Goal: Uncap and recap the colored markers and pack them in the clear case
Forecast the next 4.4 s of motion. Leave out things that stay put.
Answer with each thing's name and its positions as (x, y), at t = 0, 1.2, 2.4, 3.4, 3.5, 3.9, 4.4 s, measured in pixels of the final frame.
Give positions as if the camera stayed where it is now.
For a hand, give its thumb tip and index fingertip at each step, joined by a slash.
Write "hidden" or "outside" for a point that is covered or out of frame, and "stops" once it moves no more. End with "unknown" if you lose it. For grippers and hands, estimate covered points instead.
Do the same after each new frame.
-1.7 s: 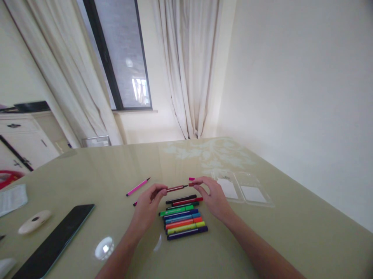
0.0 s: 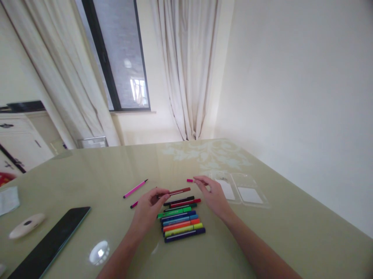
magenta marker: (135, 205) (172, 196) (175, 201) stops
pink marker: (135, 188) (135, 188) (136, 188) (178, 192) (179, 193) (180, 195) (175, 201)
magenta marker cap: (190, 181) (190, 187) (183, 200) (183, 200) (183, 200) hidden hidden
pink marker cap: hidden hidden (201, 184) (191, 187) (190, 188) (190, 190) (185, 198)
left hand: (170, 194)/(170, 193) (173, 196)/(173, 198) (135, 190)/(134, 185) (170, 195)/(172, 195) (171, 195)/(173, 195) (173, 197)/(176, 196) (158, 185)/(162, 180)
right hand: (197, 180)/(192, 179) (194, 187)/(190, 187) (204, 184)/(202, 184) (192, 187)/(189, 188) (192, 188)/(188, 188) (191, 189)/(188, 190) (189, 196)/(186, 197)

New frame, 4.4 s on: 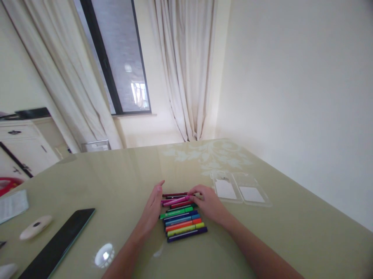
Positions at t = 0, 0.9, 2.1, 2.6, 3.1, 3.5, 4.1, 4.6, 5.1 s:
brown marker: (174, 194) (182, 202) (173, 195) (168, 191) (135, 191) (134, 189) stops
magenta marker: (174, 197) (182, 205) hidden hidden hidden hidden (136, 191) stops
pink marker: (177, 201) (180, 204) (190, 199) (183, 194) (150, 188) (149, 184) (140, 192) stops
purple marker: (187, 234) (186, 232) (197, 224) (188, 216) (163, 199) (162, 194) (164, 198) (184, 196) (197, 192)
yellow marker: (186, 229) (184, 227) hidden hidden hidden hidden (150, 205) stops
orange marker: (184, 225) (183, 223) hidden hidden hidden hidden hidden (148, 203) (148, 203)
bunch of green, blue and dark markers: (180, 214) (182, 214) (186, 207) (178, 202) (147, 196) (145, 192) (143, 198) stops
clear plastic case: (239, 189) (239, 189) (239, 189) (237, 188) (220, 195) (209, 198) (203, 204) (206, 207) (206, 207)
left hand: (160, 186)/(164, 181) (158, 185)/(166, 179) (201, 206)/(184, 188) (190, 199)/(176, 184) (159, 188)/(142, 184) (155, 181)/(140, 183) (159, 199)/(157, 199) (190, 198)/(188, 200) (192, 215)/(190, 201)
right hand: (190, 195)/(188, 197) (193, 181)/(186, 181) (217, 168)/(212, 166) (233, 173)/(233, 173) (218, 183)/(214, 184) (207, 187)/(204, 185) (201, 193)/(199, 196) (187, 192)/(184, 194) (201, 178)/(200, 175)

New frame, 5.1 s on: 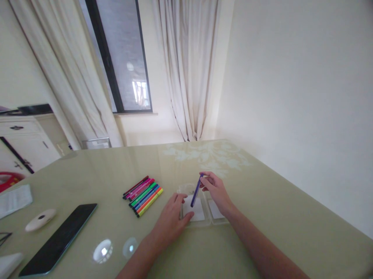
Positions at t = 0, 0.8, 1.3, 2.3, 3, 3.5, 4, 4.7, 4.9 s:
purple marker: (196, 191) (193, 200) (194, 202) stops
yellow marker: (150, 202) (150, 202) (150, 202) (150, 202) (160, 192) (175, 194) (187, 194) (198, 201) (196, 202)
clear plastic case: (207, 205) (216, 205) stops
left hand: (190, 212)/(189, 199) (197, 227)/(194, 201) (197, 224)/(196, 199) (194, 216)/(199, 210) (159, 198)/(158, 200) (175, 193)/(174, 199) (186, 198)/(188, 200) (196, 223)/(196, 200) (196, 223)/(199, 206)
right hand: (200, 177)/(200, 174) (194, 187)/(192, 182) (191, 192)/(191, 185) (193, 195)/(190, 195) (202, 187)/(195, 185) (191, 187)/(190, 186) (197, 178)/(197, 180) (197, 187)/(196, 184) (196, 191)/(195, 187)

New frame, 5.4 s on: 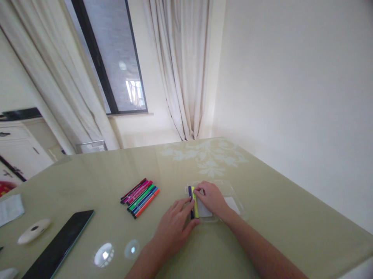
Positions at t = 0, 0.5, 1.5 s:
orange marker: (147, 203) (161, 197) (189, 192)
left hand: (194, 216)/(196, 201) (159, 199)/(160, 201) (187, 200)/(185, 198)
right hand: (195, 191)/(194, 193) (196, 187)/(195, 189) (194, 183)/(191, 179)

